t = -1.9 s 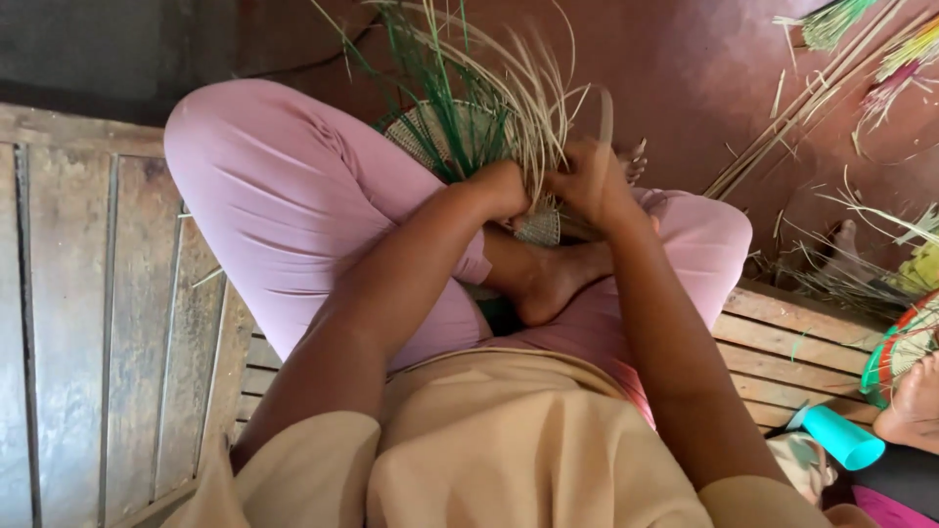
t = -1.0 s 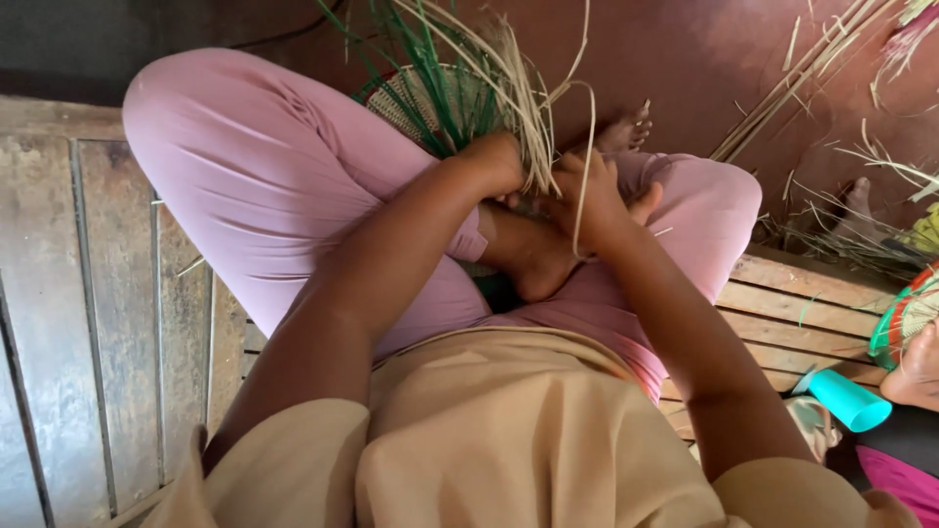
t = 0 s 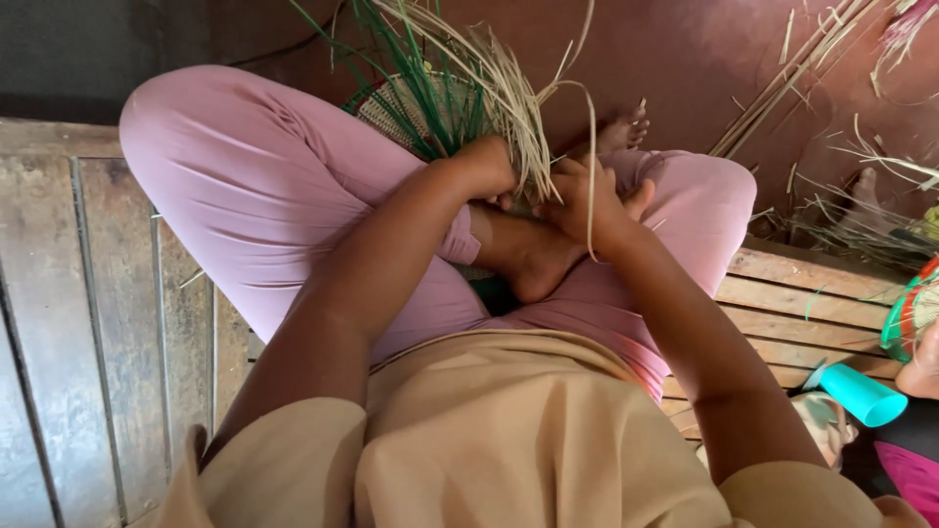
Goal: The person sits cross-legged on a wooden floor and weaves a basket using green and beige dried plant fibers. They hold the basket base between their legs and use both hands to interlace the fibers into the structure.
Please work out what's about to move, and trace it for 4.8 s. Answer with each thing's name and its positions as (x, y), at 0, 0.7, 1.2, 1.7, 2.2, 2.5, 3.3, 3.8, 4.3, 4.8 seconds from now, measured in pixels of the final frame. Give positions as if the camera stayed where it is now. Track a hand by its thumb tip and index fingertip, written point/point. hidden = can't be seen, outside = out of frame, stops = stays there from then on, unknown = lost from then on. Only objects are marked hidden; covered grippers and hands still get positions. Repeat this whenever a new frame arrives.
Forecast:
left hand: (525, 187)/(513, 199) (518, 176)/(507, 185) (524, 167)/(508, 181) (527, 177)/(516, 197) (522, 183)/(520, 187) (519, 185)/(512, 197) (524, 180)/(514, 191) (522, 179)/(511, 193) (518, 181)/(506, 196) (529, 188)/(517, 198)
right hand: (535, 215)/(548, 200) (534, 174)/(552, 170) (540, 177)/(557, 174) (537, 198)/(553, 192) (542, 148)/(546, 136) (533, 171)/(555, 169) (533, 168)/(547, 169) (533, 168)/(542, 164) (533, 178)/(550, 181) (536, 200)/(549, 190)

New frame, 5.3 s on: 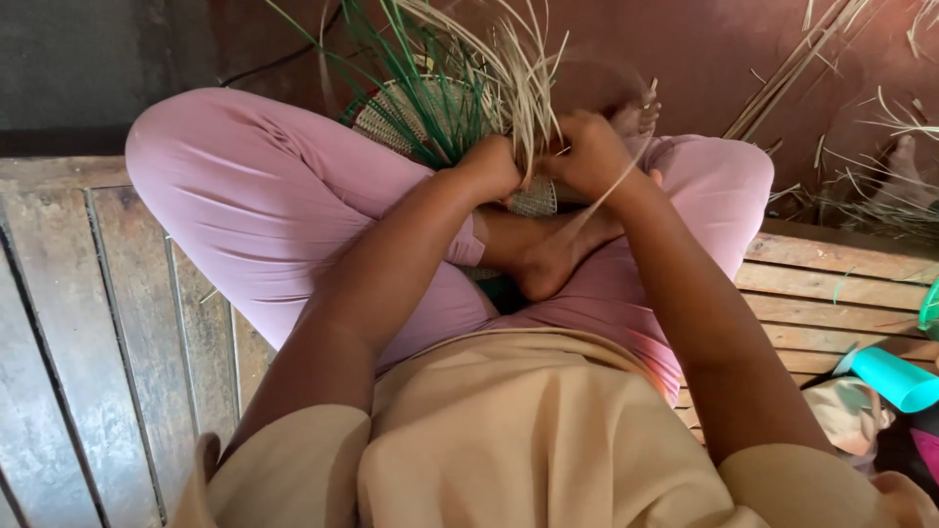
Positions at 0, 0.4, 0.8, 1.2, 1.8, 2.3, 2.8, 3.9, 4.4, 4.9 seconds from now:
right hand: (529, 163)/(550, 151) (546, 139)/(550, 132) (536, 188)/(548, 176) (557, 145)/(561, 143) (538, 173)/(554, 165) (536, 137)/(547, 134) (546, 161)/(558, 157) (543, 153)/(551, 147) (543, 177)/(544, 168) (535, 182)/(547, 167)

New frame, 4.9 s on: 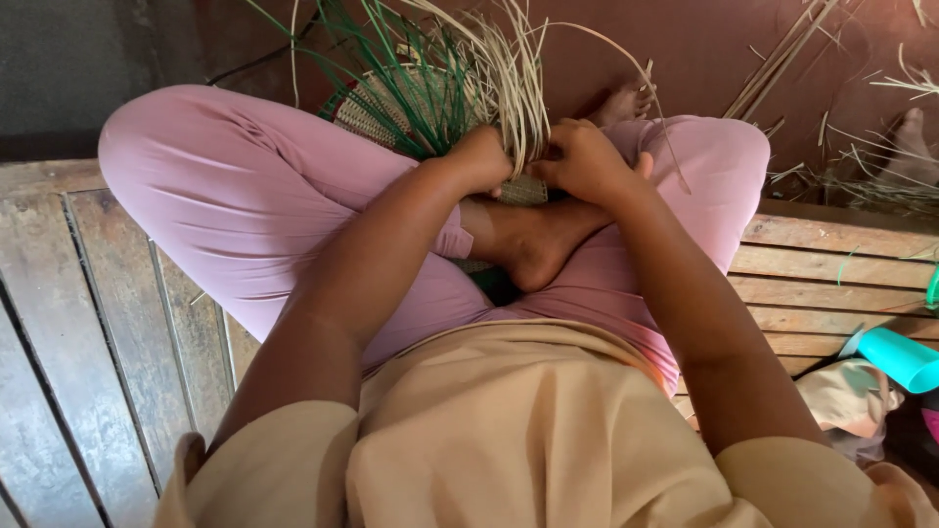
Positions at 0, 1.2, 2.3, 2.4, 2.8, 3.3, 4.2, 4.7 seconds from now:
right hand: (527, 171)/(539, 155) (531, 161)/(542, 146) (543, 134)/(559, 116) (541, 158)/(557, 144) (537, 162)/(544, 154) (532, 111)/(542, 103) (540, 107)/(541, 107) (549, 162)/(551, 157)

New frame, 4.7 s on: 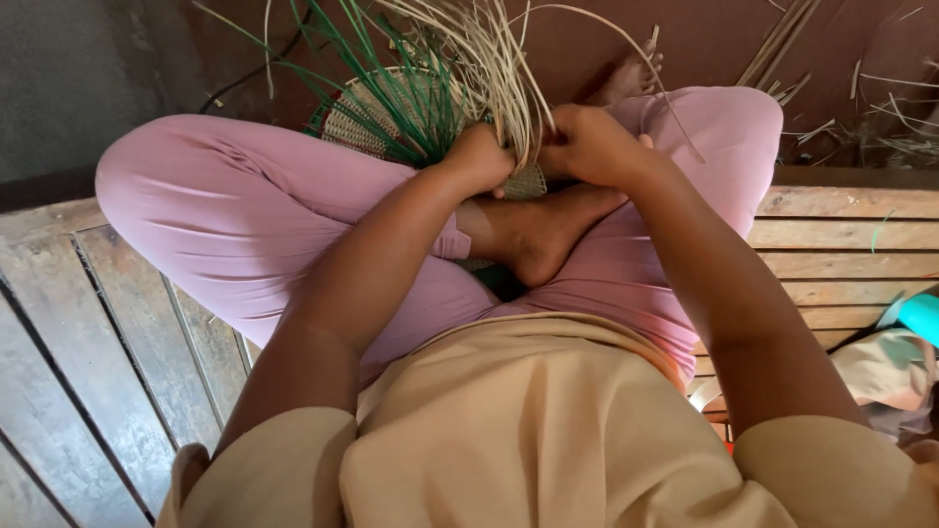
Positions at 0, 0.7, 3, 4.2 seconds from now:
left hand: (530, 147)/(521, 167) (505, 143)/(512, 140) (348, 22)/(317, 43) (474, 169)/(460, 180)
right hand: (544, 154)/(546, 148) (513, 110)/(506, 79) (507, 258)/(494, 160) (495, 197)/(504, 183)

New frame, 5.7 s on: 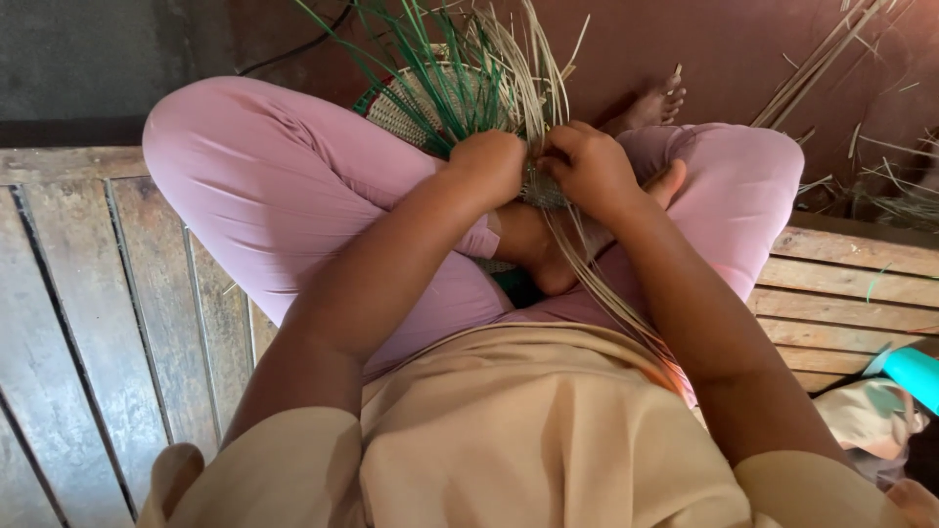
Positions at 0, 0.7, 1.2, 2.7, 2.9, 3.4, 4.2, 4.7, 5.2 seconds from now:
woven basket with green and beige fiber ends: (458, 120) (464, 116) (473, 121) (468, 121) (468, 120) (502, 116) (478, 123) (479, 125) (471, 127)
single beige fiber strip: hidden hidden hidden hidden hidden hidden (832, 112) (588, 76) (567, 71)
left hand: (520, 164)/(507, 172) (557, 196)/(557, 185) (536, 156)/(497, 151) (548, 142)/(535, 158) (551, 139)/(535, 150) (603, 57)/(588, 62) (570, 166)/(596, 162) (565, 151)/(566, 151) (519, 147)/(525, 140)
right hand: (542, 160)/(547, 155) (572, 152)/(572, 150) (559, 142)/(565, 140) (558, 147)/(559, 158) (555, 149)/(551, 150) (573, 117)/(591, 106) (801, 161)/(788, 155) (581, 157)/(561, 140) (567, 157)/(547, 144)

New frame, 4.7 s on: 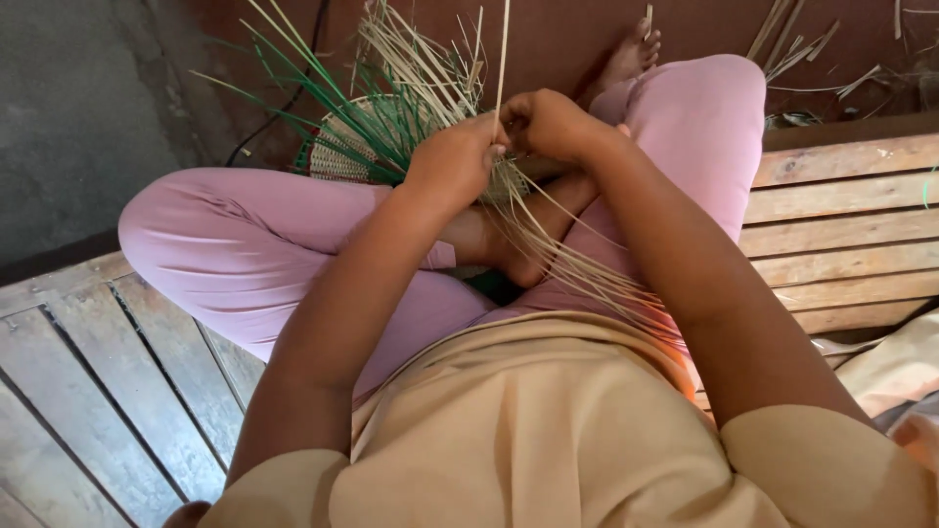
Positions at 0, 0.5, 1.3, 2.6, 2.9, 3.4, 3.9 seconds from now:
single beige fiber strip: (502, 69) (484, 69) (506, 70) (512, 80) (515, 79) (527, 72) (510, 71)
left hand: (496, 149)/(497, 148) (461, 154)/(466, 145) (468, 155)/(476, 161) (508, 153)/(495, 166) (521, 162)/(499, 161) (483, 152)/(474, 154) (479, 167)/(476, 158)
right hand: (526, 146)/(503, 135) (511, 150)/(492, 143) (516, 158)/(495, 151) (526, 161)/(502, 105) (527, 163)/(501, 109) (528, 160)/(501, 122) (500, 154)/(503, 156)

